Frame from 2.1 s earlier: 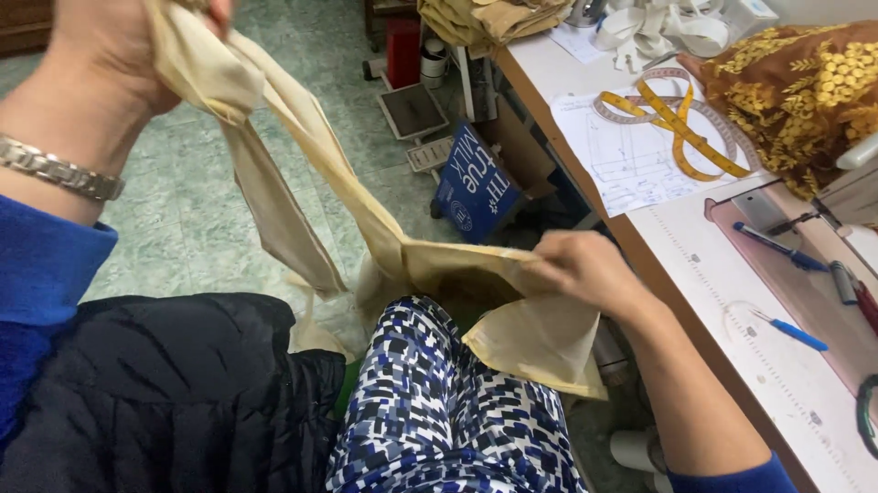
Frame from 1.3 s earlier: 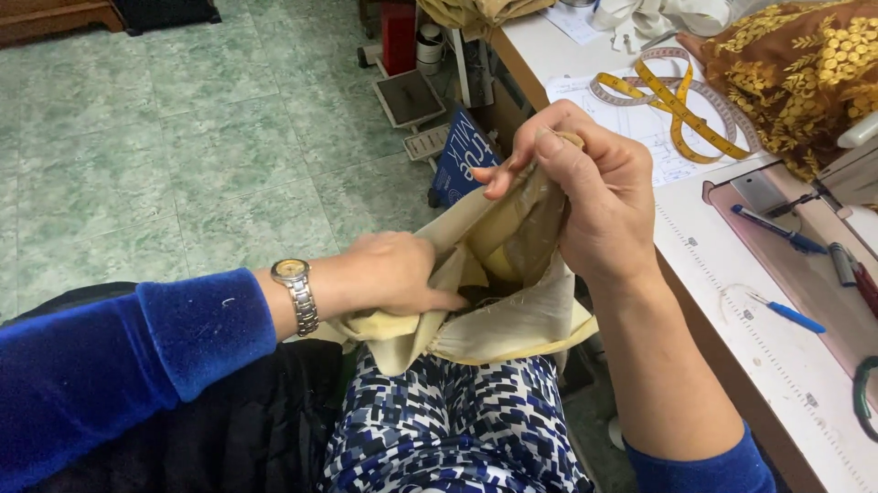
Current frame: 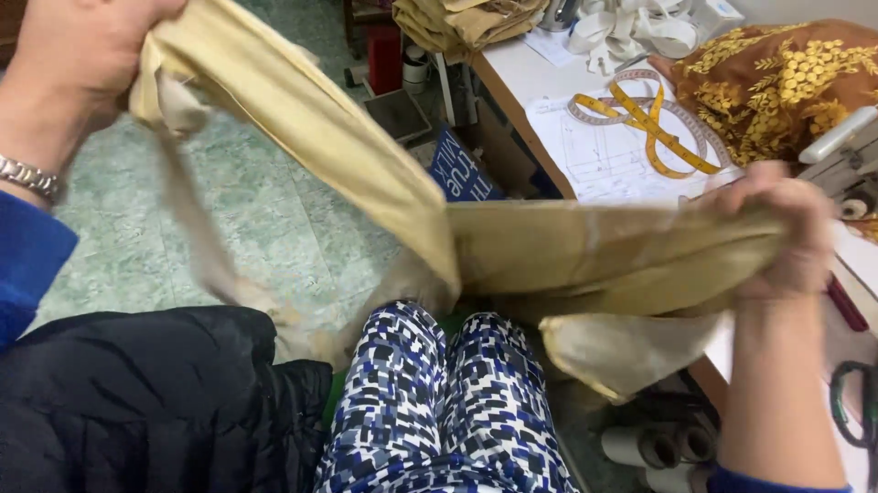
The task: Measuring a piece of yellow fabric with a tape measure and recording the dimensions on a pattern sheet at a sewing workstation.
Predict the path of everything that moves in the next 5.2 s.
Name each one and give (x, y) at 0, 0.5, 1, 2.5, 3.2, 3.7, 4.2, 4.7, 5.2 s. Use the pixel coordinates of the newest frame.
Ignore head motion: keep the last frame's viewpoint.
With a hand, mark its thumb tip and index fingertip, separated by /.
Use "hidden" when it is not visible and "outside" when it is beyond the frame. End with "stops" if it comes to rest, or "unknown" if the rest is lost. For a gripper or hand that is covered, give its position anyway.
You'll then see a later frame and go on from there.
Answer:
long yellow fabric strip: (295, 116) (295, 241) (360, 288) (256, 166) (349, 296) (375, 264) (333, 210) (276, 138) (399, 294)
large yellow fabric piece: (604, 281) (513, 304) (527, 290) (501, 279) (534, 285) (542, 324) (569, 275) (511, 279) (535, 296)
left hand: (186, 1)/(147, 12) (385, 160)/(371, 129) (417, 257)/(419, 269) (294, 74)/(276, 33) (412, 243)/(420, 248) (381, 223)/(351, 221) unknown
right hand: (748, 199)/(742, 200) (514, 254)/(519, 259) (510, 203)/(516, 191) (517, 260)/(519, 263) (560, 109)/(577, 161) (505, 251)/(521, 259) (673, 180)/(649, 184) (513, 222)/(523, 241) (487, 156)/(494, 190)

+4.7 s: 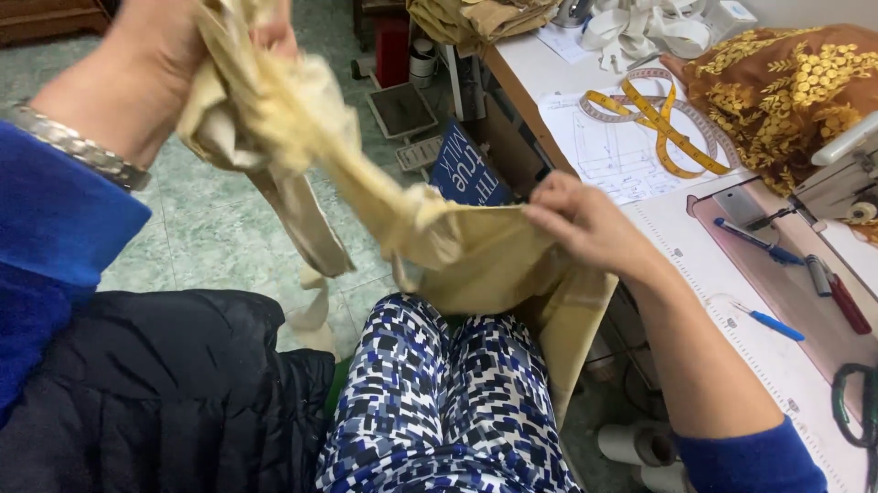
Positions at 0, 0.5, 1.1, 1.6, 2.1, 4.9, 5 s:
long yellow fabric strip: (295, 123) (409, 286) (377, 275) (332, 127) (382, 229) (380, 198) (375, 185)
large yellow fabric piece: (521, 274) (545, 290) (534, 297) (572, 283) (467, 323) stops
yellow and white tape measure: (657, 122) (657, 122) (657, 122) (657, 122) (657, 122) hidden outside
left hand: (368, 63)/(320, 60) (437, 244)/(421, 237) (459, 222)/(436, 218) (340, 69)/(344, 97) (431, 164)/(428, 180) (343, 121)/(375, 137) (335, 100)/(366, 108)
right hand: (525, 217)/(533, 236) (503, 149)/(509, 184) (490, 233)/(511, 237) (625, 221)/(612, 228) (466, 212)/(473, 191) unknown

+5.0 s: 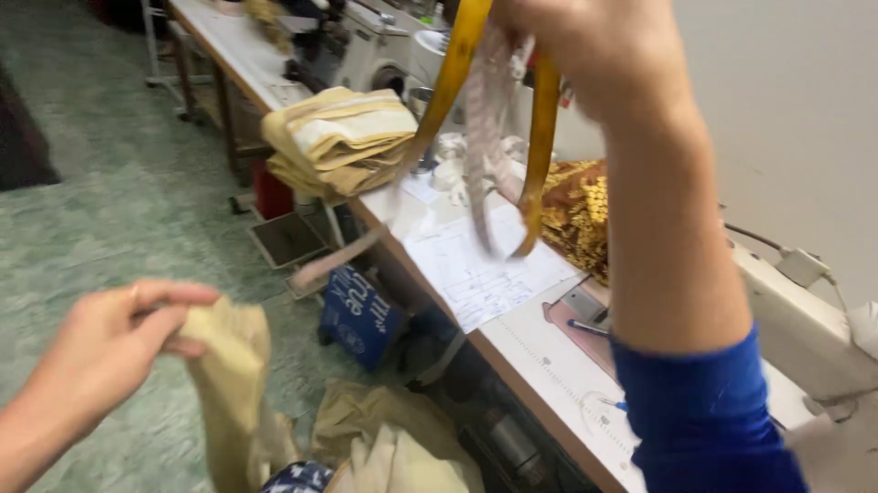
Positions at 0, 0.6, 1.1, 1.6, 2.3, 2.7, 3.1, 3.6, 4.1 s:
long yellow fabric strip: (233, 383) (203, 455) (176, 454) outside (218, 474) (217, 473) (216, 475) (261, 435) (441, 324)
yellow and white tape measure: (483, 123) (268, 403) (168, 424) outside (192, 468) (195, 462) (190, 457) (226, 468) (457, 366)
left hand: (178, 308)/(217, 305) (244, 341)/(258, 336) (203, 291)/(198, 314) (257, 370)/(258, 372) (263, 363)/(263, 320) (265, 351)/(285, 343) (269, 360)/(283, 353) (289, 383)/(282, 372) (407, 287)/(405, 279)
right hand: outside/(524, 2) (292, 353)/(295, 336) (215, 391)/(222, 356) (238, 367)/(229, 341) (269, 377)/(278, 359) (273, 364)/(286, 356) (273, 364)/(292, 351) (311, 319)/(311, 308) (500, 271)/(500, 268)

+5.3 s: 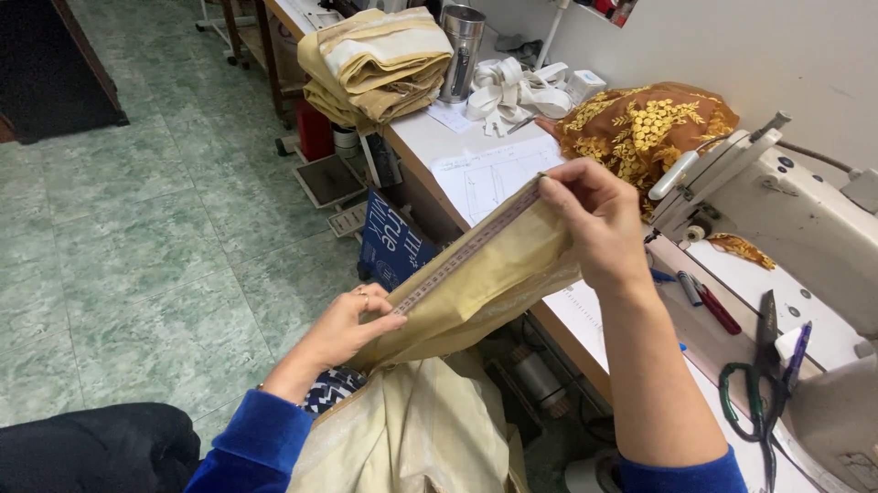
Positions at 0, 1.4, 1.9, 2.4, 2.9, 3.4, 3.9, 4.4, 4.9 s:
long yellow fabric strip: (480, 281) (474, 272) (415, 332) (390, 316) (455, 296) (472, 299) (493, 294) (484, 291) (484, 290)
yellow and white tape measure: (469, 249) (479, 235) (397, 300) (388, 282) (439, 272) (453, 280) (470, 282) (481, 260) (490, 262)
left hand: (402, 323)/(395, 329) (320, 296)/(290, 298) (353, 290)/(359, 292) (383, 291)/(385, 269) (382, 306)/(387, 282) (388, 306)/(376, 300) (415, 355)/(397, 360) (320, 304)/(327, 304) (329, 301)/(307, 307)
right hand: (541, 183)/(539, 180) (639, 179)/(643, 180) (442, 285)/(431, 233) (398, 271)/(403, 278) (470, 243)/(480, 256) (504, 234)/(510, 249) (545, 226)/(549, 237) (640, 221)/(635, 222) (653, 224)/(655, 226)

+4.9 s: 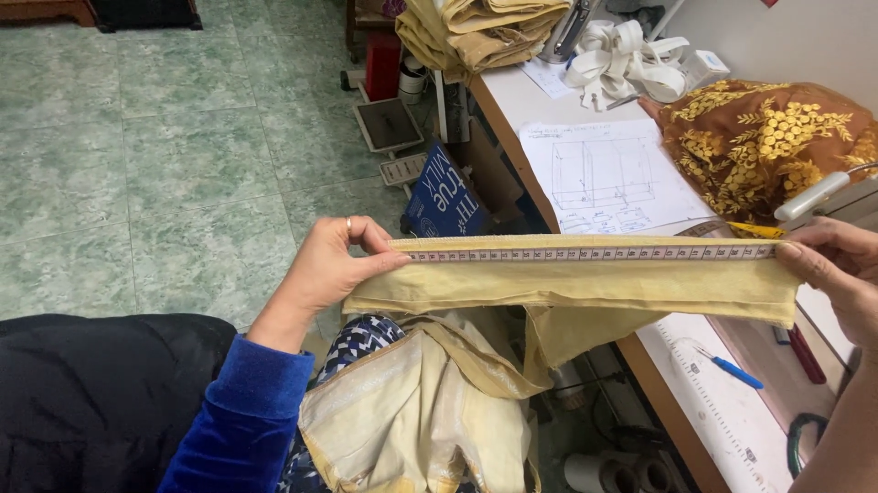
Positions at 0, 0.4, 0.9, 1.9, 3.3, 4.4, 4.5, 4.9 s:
long yellow fabric strip: (569, 282) (565, 283) (456, 314) (535, 302) (564, 286) (521, 309) (528, 308) (547, 299)
yellow and white tape measure: (583, 253) (582, 254) (635, 276) (536, 270) (565, 249) (511, 276) (515, 275) (565, 255)
left hand: (407, 258)/(384, 260) (406, 257)/(404, 255) (475, 268)/(476, 269) (478, 290)/(474, 309) (441, 252)/(434, 257) (457, 261)/(468, 297) (456, 261)/(467, 294) (447, 262)/(452, 276)
right hand: (780, 250)/(779, 252) (770, 252)/(768, 255) (479, 282)/(469, 280) (607, 253)/(600, 267) (705, 246)/(690, 249) (621, 255)/(617, 273) (628, 253)/(626, 273) (702, 244)/(688, 249)

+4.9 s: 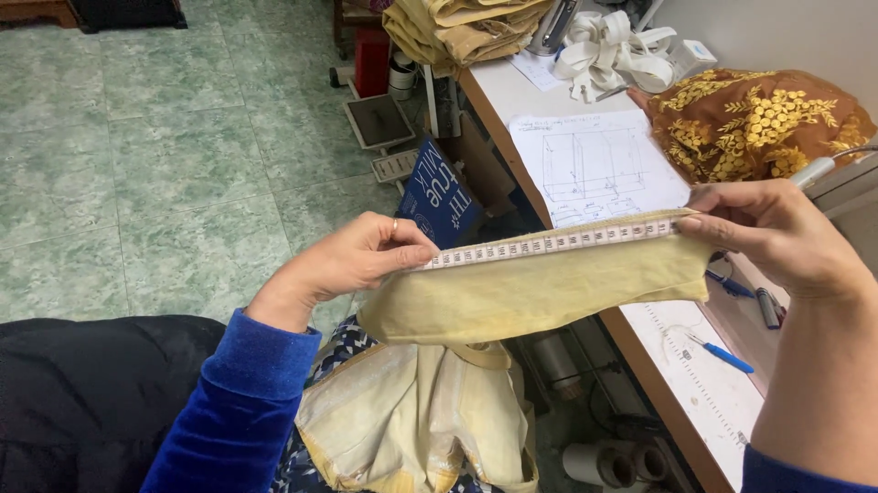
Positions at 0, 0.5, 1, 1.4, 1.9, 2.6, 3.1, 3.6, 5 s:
long yellow fabric strip: (535, 288) (541, 292) (542, 291) (541, 290) (549, 285) (537, 290) (464, 314) (530, 306) (556, 287)
yellow and white tape measure: (551, 244) (550, 247) (551, 251) (550, 248) (562, 248) (550, 253) (470, 261) (531, 269) (570, 252)
left hand: (434, 253)/(441, 267) (435, 294)/(438, 260) (434, 289)/(440, 266) (443, 295)/(447, 283) (443, 267)/(428, 269) (434, 258)/(431, 264) (479, 273)/(481, 270) (450, 265)/(462, 259) (420, 257)/(416, 267)
right hand: (685, 229)/(672, 234) (700, 225)/(689, 226) (686, 229)/(683, 236) (687, 226)/(681, 235) (695, 237)/(686, 241) (683, 249)/(678, 267) (475, 280)/(480, 283) (629, 258)/(625, 272) (739, 246)/(737, 246)

